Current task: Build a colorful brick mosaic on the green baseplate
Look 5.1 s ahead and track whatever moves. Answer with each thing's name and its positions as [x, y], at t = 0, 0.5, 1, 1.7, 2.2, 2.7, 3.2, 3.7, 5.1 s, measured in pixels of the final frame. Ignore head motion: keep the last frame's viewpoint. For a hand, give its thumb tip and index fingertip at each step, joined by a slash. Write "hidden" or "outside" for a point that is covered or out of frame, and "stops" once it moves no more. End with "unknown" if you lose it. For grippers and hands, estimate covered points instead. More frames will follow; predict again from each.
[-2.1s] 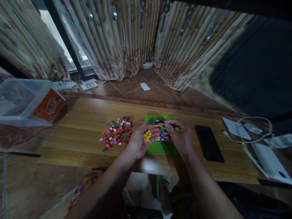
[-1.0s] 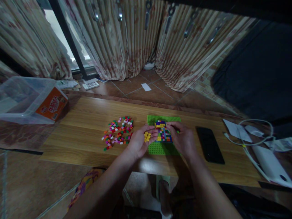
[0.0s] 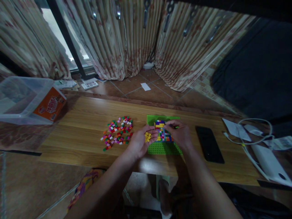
handful of yellow bricks: [148, 137] [147, 135] [148, 137] [149, 137] [142, 134] [144, 135] [145, 136] [146, 134] [145, 136]
left hand: [148, 126]/[154, 128] [144, 121]/[154, 126] [144, 121]/[156, 126] [147, 122]/[159, 126] [144, 128]/[143, 126] [148, 130]/[150, 126] [149, 129]/[151, 126] [150, 127]/[154, 125] [148, 127]/[152, 127]
right hand: [165, 125]/[165, 125] [167, 124]/[166, 125] [153, 135]/[149, 134] [155, 133]/[153, 136] [167, 128]/[165, 130] [164, 127]/[163, 128] [165, 127]/[163, 131] [166, 127]/[162, 127] [164, 128]/[161, 127]

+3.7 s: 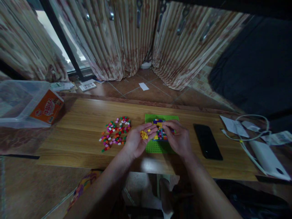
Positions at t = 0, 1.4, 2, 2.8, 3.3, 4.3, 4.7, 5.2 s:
handful of yellow bricks: [144, 134] [143, 136] [143, 136] [142, 136] [143, 133] [138, 135] hidden hidden
small yellow brick: hidden hidden hidden hidden hidden [168, 121] [160, 122] hidden
left hand: [148, 127]/[152, 125] [147, 127]/[149, 127] [146, 127]/[149, 126] [146, 127]/[149, 126] [137, 118]/[148, 122] [141, 126]/[144, 126] [150, 128]/[152, 127] [155, 128]/[159, 134]
right hand: [164, 126]/[160, 127] [162, 128]/[159, 127] [161, 127]/[159, 127] [162, 126]/[160, 127] [150, 136]/[146, 133] [168, 122]/[167, 121] [163, 126]/[157, 122] [160, 127]/[154, 121]

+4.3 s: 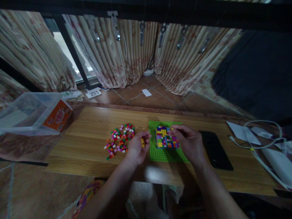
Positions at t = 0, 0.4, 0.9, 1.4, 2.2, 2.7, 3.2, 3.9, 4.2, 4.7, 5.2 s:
handful of yellow bricks: [142, 142] hidden hidden hidden [147, 141] [149, 138] [147, 142] [146, 145] [147, 145] hidden hidden
small yellow brick: [172, 128] [164, 129] hidden hidden hidden hidden hidden hidden hidden hidden hidden
small yellow brick: hidden hidden hidden hidden hidden hidden [156, 134] [166, 132] hidden hidden hidden
left hand: [145, 133]/[148, 133] [154, 135]/[155, 135] [159, 135]/[163, 141] [160, 134]/[162, 144] [151, 132]/[154, 130] [142, 124]/[154, 125] [147, 129]/[153, 130] [152, 135]/[154, 135] [155, 137]/[156, 136] [155, 137]/[157, 136] [157, 137]/[159, 136]
right hand: [172, 130]/[171, 128] [167, 133]/[161, 129] [164, 135]/[157, 128] [164, 131]/[165, 127] [163, 130]/[164, 128] [154, 139]/[148, 135] [158, 136]/[155, 136] [167, 133]/[163, 131] [160, 135]/[157, 136] [163, 134]/[162, 132] [162, 134]/[159, 135]

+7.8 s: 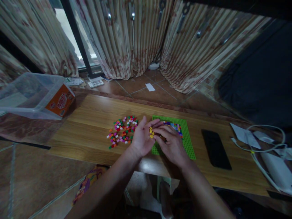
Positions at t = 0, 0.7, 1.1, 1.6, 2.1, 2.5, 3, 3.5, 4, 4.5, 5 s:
left hand: [145, 116]/[159, 120] [155, 128]/[157, 128] [160, 129]/[160, 130] [163, 128]/[161, 130] [163, 129]/[161, 130] [146, 115]/[156, 119] [147, 113]/[163, 118] [149, 121]/[155, 124] [161, 131]/[160, 131] stops
right hand: [154, 136]/[150, 132] [168, 126]/[165, 127] [164, 128]/[162, 129] [166, 127]/[163, 129] [166, 128]/[162, 130] [184, 124]/[180, 123] [161, 133]/[157, 129] [173, 128]/[169, 127] [164, 130]/[160, 132] [167, 129]/[164, 128] [164, 128]/[167, 126]

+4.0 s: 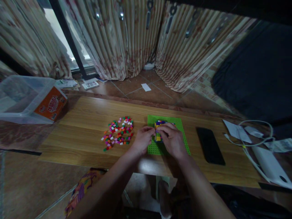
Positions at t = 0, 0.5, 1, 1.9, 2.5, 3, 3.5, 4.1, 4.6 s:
left hand: [156, 131]/[155, 131] [158, 130]/[156, 132] [156, 129]/[156, 132] [152, 123]/[154, 129] [151, 117]/[159, 130] [155, 126]/[154, 129] [157, 131]/[158, 133] stops
right hand: [159, 130]/[155, 132] [162, 129]/[158, 127] [159, 128]/[162, 126] [164, 124]/[164, 124] [152, 134]/[149, 132] [170, 126]/[166, 124] [162, 130]/[159, 130] stops

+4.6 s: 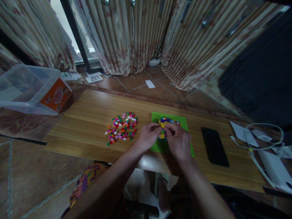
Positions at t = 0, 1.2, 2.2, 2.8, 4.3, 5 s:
small yellow brick: hidden hidden [157, 130] [167, 127] stops
left hand: [161, 129]/[164, 129] [157, 123]/[159, 127] [145, 112]/[159, 118] [152, 121]/[157, 124] [155, 125]/[159, 126] [157, 125]/[160, 127]
right hand: [167, 127]/[163, 127] [165, 124]/[168, 120] [159, 130]/[155, 130] [169, 128]/[167, 127] stops

